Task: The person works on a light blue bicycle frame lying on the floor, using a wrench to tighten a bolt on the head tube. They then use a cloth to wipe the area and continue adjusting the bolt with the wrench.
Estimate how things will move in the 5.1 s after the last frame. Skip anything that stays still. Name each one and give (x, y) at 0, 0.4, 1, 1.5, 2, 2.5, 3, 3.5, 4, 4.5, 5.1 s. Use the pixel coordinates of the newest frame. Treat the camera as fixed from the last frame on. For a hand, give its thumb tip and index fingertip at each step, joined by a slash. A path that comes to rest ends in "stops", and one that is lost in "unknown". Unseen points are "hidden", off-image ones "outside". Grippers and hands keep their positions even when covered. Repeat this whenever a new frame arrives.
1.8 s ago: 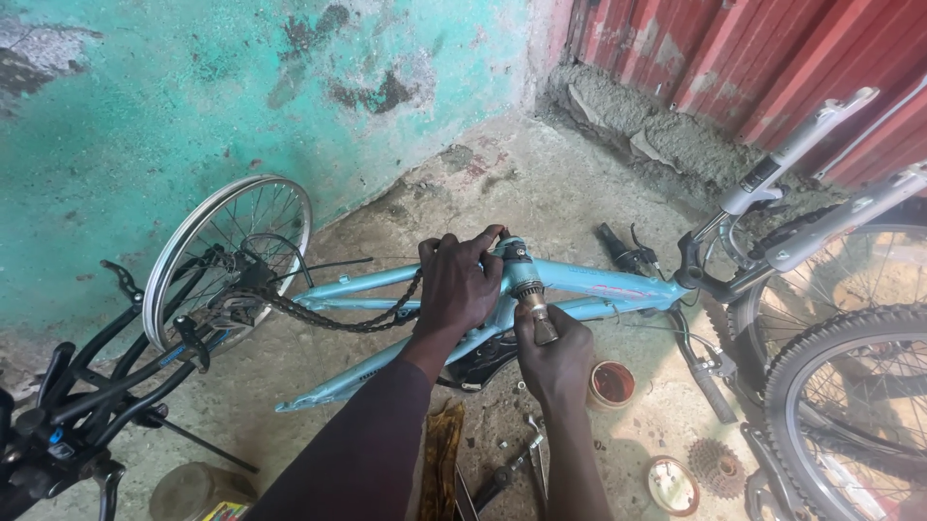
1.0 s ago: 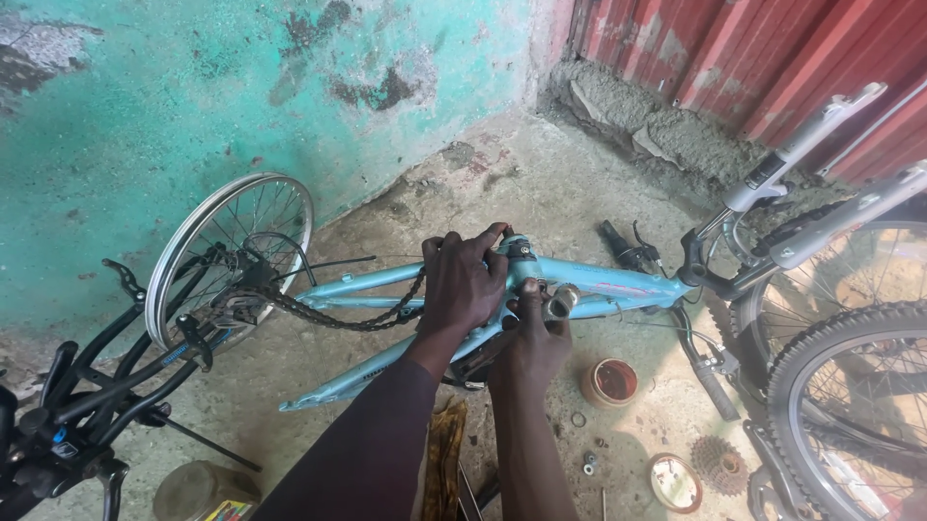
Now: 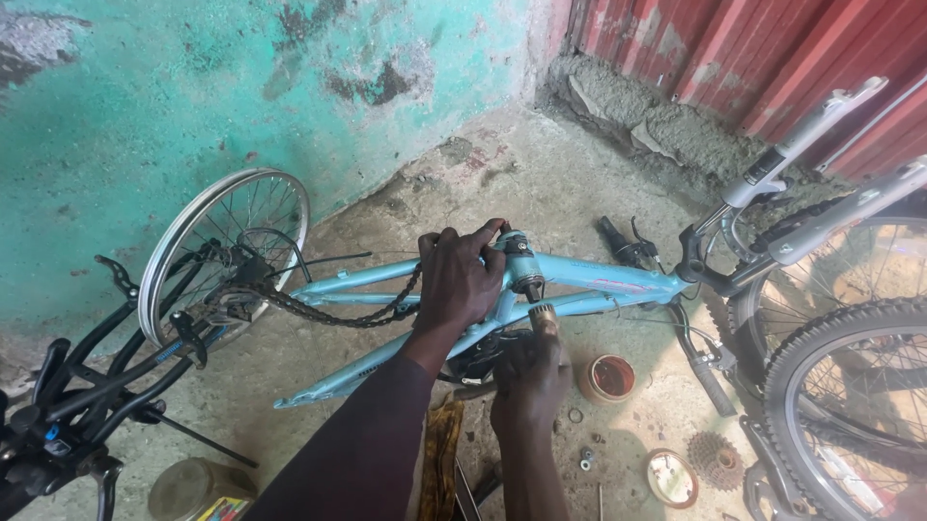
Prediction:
metal wrench with splined socket: (545, 323) (536, 297) (532, 296) (533, 294) (572, 323) (566, 288) (561, 304) (561, 311) (546, 310) (539, 307) (539, 303)
right hand: (549, 327)/(538, 326) (553, 298)/(541, 331) (547, 292)/(540, 324) (550, 290)/(536, 330) (537, 303)/(534, 310) (510, 282)/(542, 278) (516, 276)/(545, 277) (526, 287)/(548, 280) (517, 288)/(544, 275) (508, 285)/(526, 283) (512, 280)/(530, 282)

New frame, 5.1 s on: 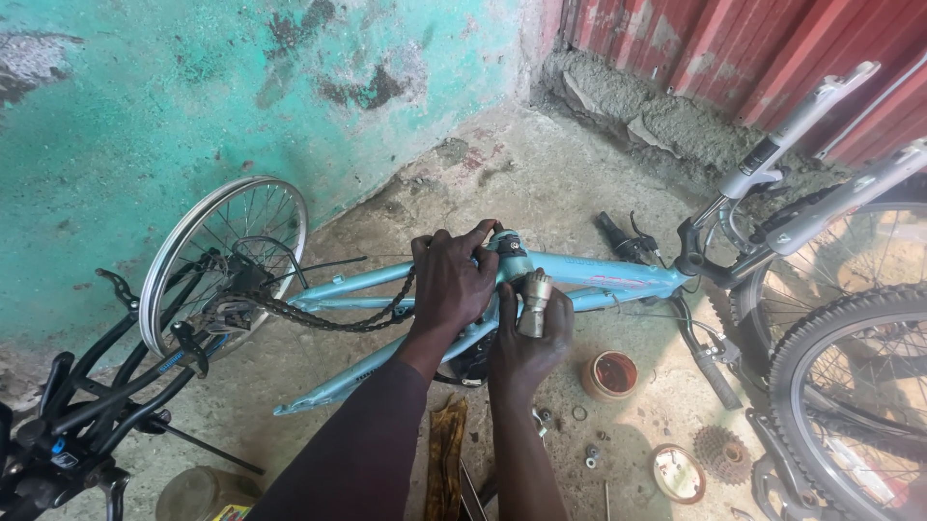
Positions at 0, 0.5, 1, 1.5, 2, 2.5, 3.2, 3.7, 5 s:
metal wrench with splined socket: (535, 305) (538, 326) (541, 314) (537, 313) (526, 298) (535, 315) (536, 314) (530, 310) (555, 297)
right hand: (508, 283)/(526, 285) (535, 323)/(526, 331) (533, 302)/(533, 326) (518, 304)/(537, 329) (546, 288)/(538, 329) (529, 309)/(530, 322) (510, 307)/(537, 328) (536, 287)/(523, 330) (510, 282)/(542, 280)

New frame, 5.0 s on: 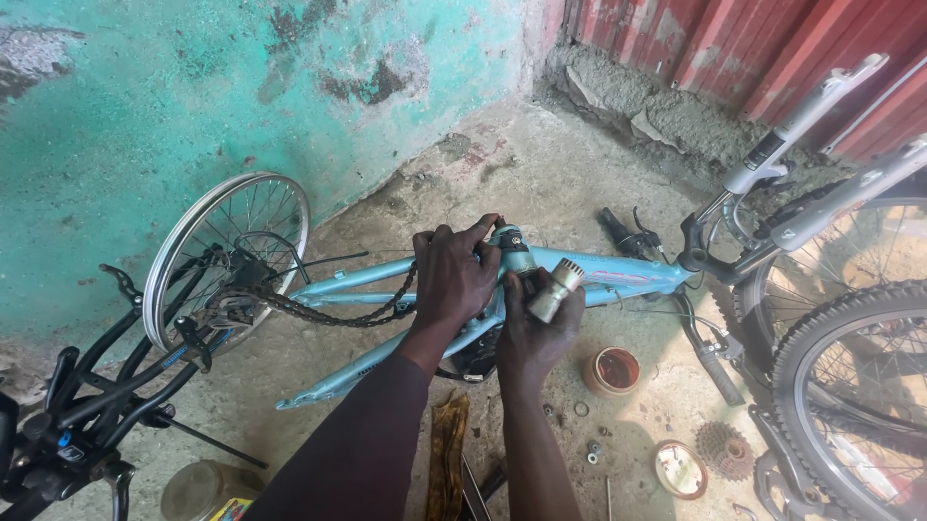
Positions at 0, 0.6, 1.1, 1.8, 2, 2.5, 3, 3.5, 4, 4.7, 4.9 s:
metal wrench with splined socket: (555, 291) (564, 302) (563, 291) (552, 321) (546, 321) (537, 308) (539, 305) (544, 318) (566, 301) (564, 308) (557, 296)
right hand: (509, 276)/(542, 273) (528, 278)/(538, 281) (531, 265)/(536, 290) (531, 302)/(542, 321) (533, 309)/(537, 330) (521, 301)/(535, 314) (529, 290)/(528, 318) (556, 311)/(543, 343) (527, 288)/(527, 290) (548, 289)/(537, 296) (552, 272)/(533, 283)

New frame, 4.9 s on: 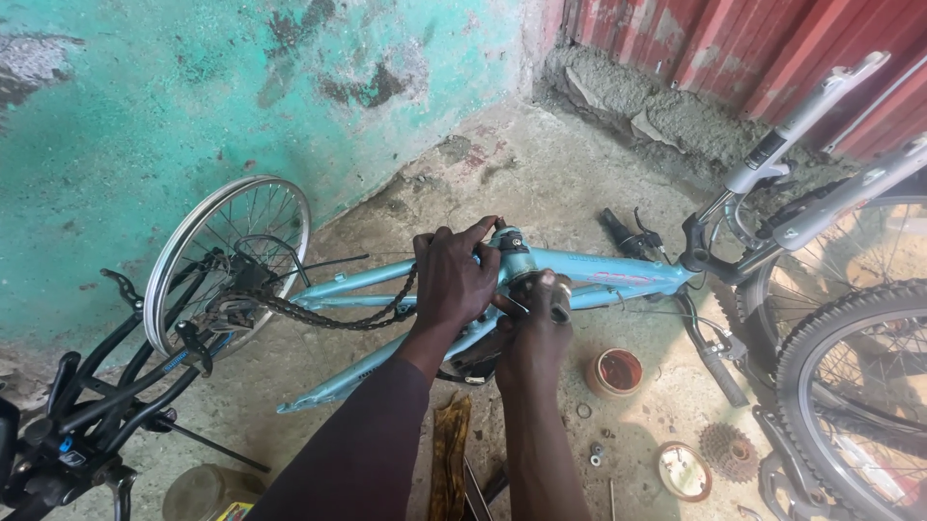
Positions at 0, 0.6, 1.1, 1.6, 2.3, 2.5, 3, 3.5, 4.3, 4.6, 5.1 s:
metal wrench with splined socket: (558, 297) (545, 306) (560, 291) (561, 332) (534, 310) (537, 310) (536, 306) (528, 301) (567, 301) (562, 295) (557, 303)
right hand: (552, 272)/(534, 284) (504, 282)/(539, 278) (525, 271)/(541, 280) (535, 307)/(542, 325) (518, 303)/(530, 323) (524, 300)/(532, 320) (520, 297)/(525, 322) (535, 287)/(529, 324) (535, 270)/(527, 285) (519, 271)/(534, 284) (540, 285)/(529, 291)

